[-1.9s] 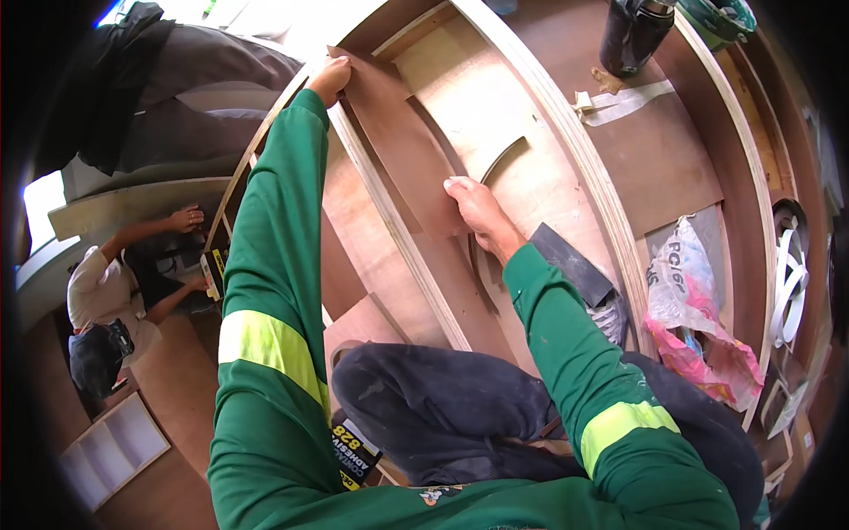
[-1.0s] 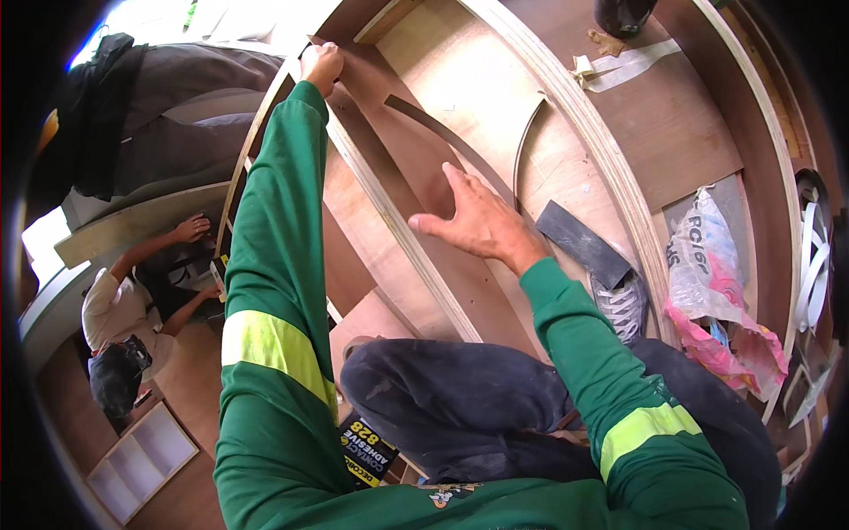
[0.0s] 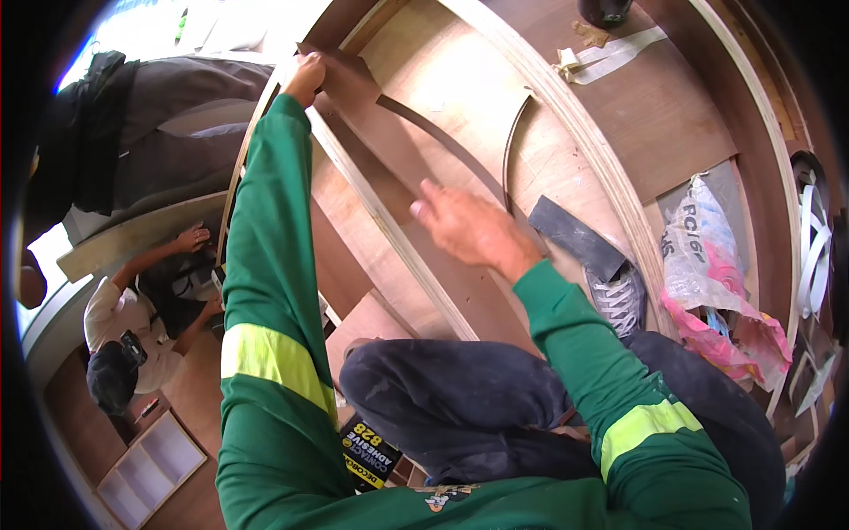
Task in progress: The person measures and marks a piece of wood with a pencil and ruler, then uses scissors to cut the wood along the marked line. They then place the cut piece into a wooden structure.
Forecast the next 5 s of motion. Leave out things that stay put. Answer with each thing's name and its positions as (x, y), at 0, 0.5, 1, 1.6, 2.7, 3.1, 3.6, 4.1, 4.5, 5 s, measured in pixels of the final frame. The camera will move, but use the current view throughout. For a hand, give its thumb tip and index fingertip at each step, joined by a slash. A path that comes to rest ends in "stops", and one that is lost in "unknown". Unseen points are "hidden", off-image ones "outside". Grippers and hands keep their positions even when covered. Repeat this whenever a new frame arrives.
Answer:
brown laminate sheet with glue-smeared dark back: (371, 135) (300, 141) (473, 34) (271, 36) (295, 381) (340, 392) (346, 379) (338, 387) (333, 356) (333, 356)
left hand: (316, 76)/(316, 64) (188, 105)/(198, 99) (417, 98)/(380, 109) (198, 386)/(205, 281) (302, 398)/(303, 394) (360, 393)/(365, 384) (366, 404)/(372, 389) (362, 401)/(368, 395) (397, 436)/(400, 424) (447, 413)/(412, 407)
right hand: (417, 211)/(435, 185) (363, 261)/(371, 185) (516, 121)/(524, 91) (148, 407)/(203, 76) unknown

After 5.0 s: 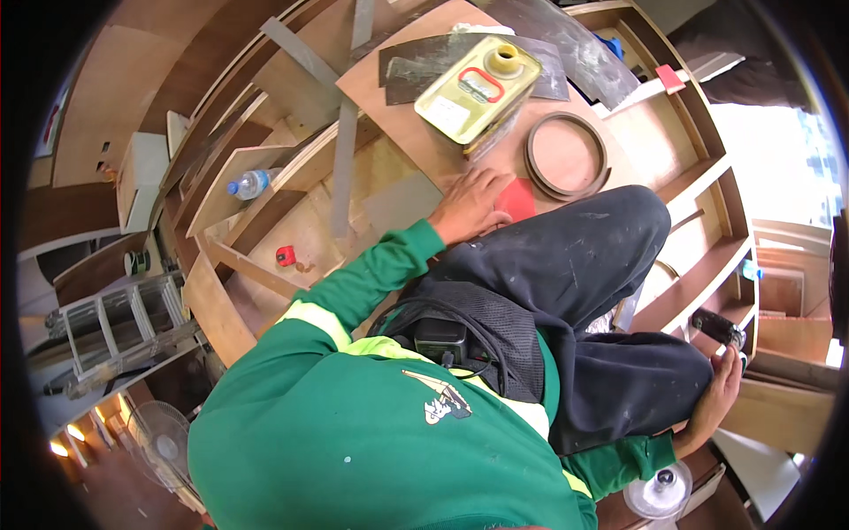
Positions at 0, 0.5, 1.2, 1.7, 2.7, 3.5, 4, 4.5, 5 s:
dark glue-smeared laminate sheet: (570, 46) (570, 46) (570, 46) (570, 46) (570, 46) (570, 46) (579, 54) (684, 66) (760, 286)
red plastic glue spreader: (515, 200) (520, 207) (684, 317) (509, 188) hidden (497, 187) stops
pink and white plastic bag: (656, 376) (656, 376) (656, 376) (656, 376) (656, 376) (656, 376) (656, 376) (656, 376) (606, 394)
left hand: (501, 218)/(508, 179) (512, 214)/(527, 180) (659, 313)/(712, 297) (519, 162)/(530, 162) (589, 217)/(619, 199) (623, 48)/(607, 44) (627, 56)/(614, 53) (737, 48)/(727, 49) (815, 226)/(806, 233)
right hand: (728, 351)/(724, 343) (708, 354)/(722, 350) (665, 330)/(674, 320) outside (706, 500)/(708, 462) (758, 450)/(744, 421) (739, 480)/(742, 435) (727, 470)/(735, 442) (586, 406)/(589, 400)

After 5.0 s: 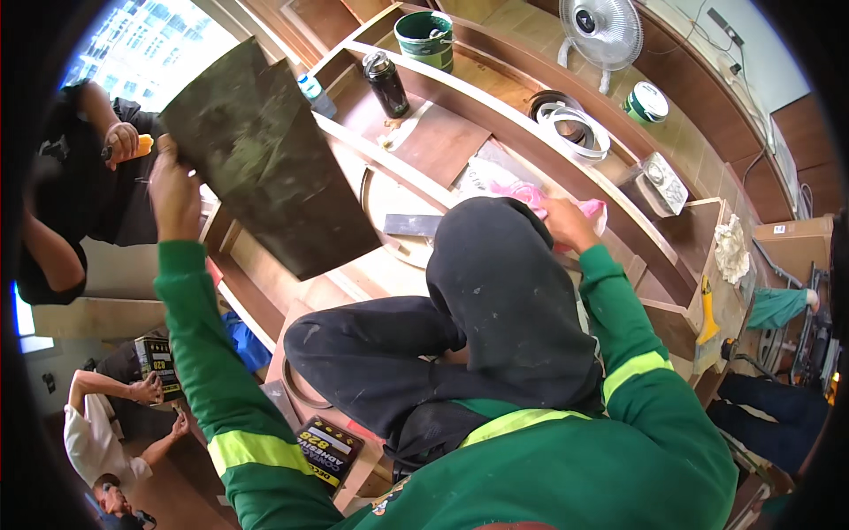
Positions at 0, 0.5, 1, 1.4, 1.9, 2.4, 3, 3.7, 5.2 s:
dark glue-smeared laminate sheet: (265, 159) (422, 149) (460, 165) stops
pink and white plastic bag: (524, 193) (573, 246) (590, 261) (636, 264) (590, 260) (604, 248) (597, 316) hidden hidden
dark gray sanding block: (413, 225) (413, 225) (413, 225) (413, 225) (413, 225) (413, 225) (413, 225) (413, 225) (379, 215)
left hand: (167, 138)/(188, 127) (390, 71)/(392, 77) (427, 75)/(437, 80) (402, 184)/(411, 179) (379, 248)/(379, 234) (431, 298)/(420, 290) (444, 288)/(431, 283) (456, 285)/(445, 281) (391, 217)/(382, 209)
right hand: (546, 214)/(539, 208) (607, 267)/(599, 260) (608, 292)/(604, 283) (608, 281)/(607, 269) (629, 261)/(621, 252) (632, 250)/(632, 242) (551, 180)/(562, 122) (462, 181)/(466, 143) (427, 210)/(420, 176)

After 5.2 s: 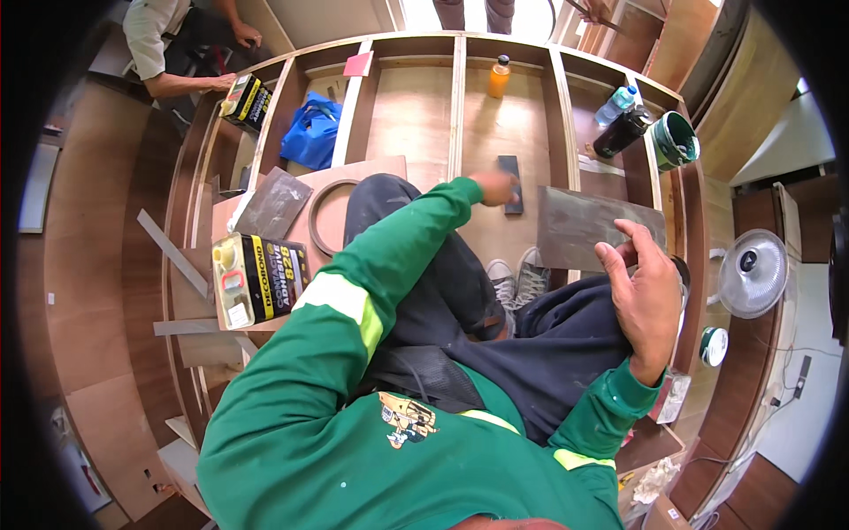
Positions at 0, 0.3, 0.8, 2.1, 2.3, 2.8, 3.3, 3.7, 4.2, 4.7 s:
left hand: (514, 195)/(511, 182) (482, 278)/(484, 256) (495, 275)/(487, 262) (437, 132)/(431, 135) (492, 137)/(490, 146) (505, 194)/(498, 191) (467, 174)/(466, 147) (414, 184)/(413, 166) (405, 177)/(402, 162) (414, 180)/(407, 164)
right hand: (605, 249)/(622, 226) (591, 239)/(609, 214) (604, 245)/(616, 222) (583, 226)/(594, 204) (592, 229)/(602, 210) (596, 227)/(606, 206) (593, 225)/(602, 204) (596, 228)/(601, 205) (729, 271)/(727, 258) (608, 334)/(606, 332)

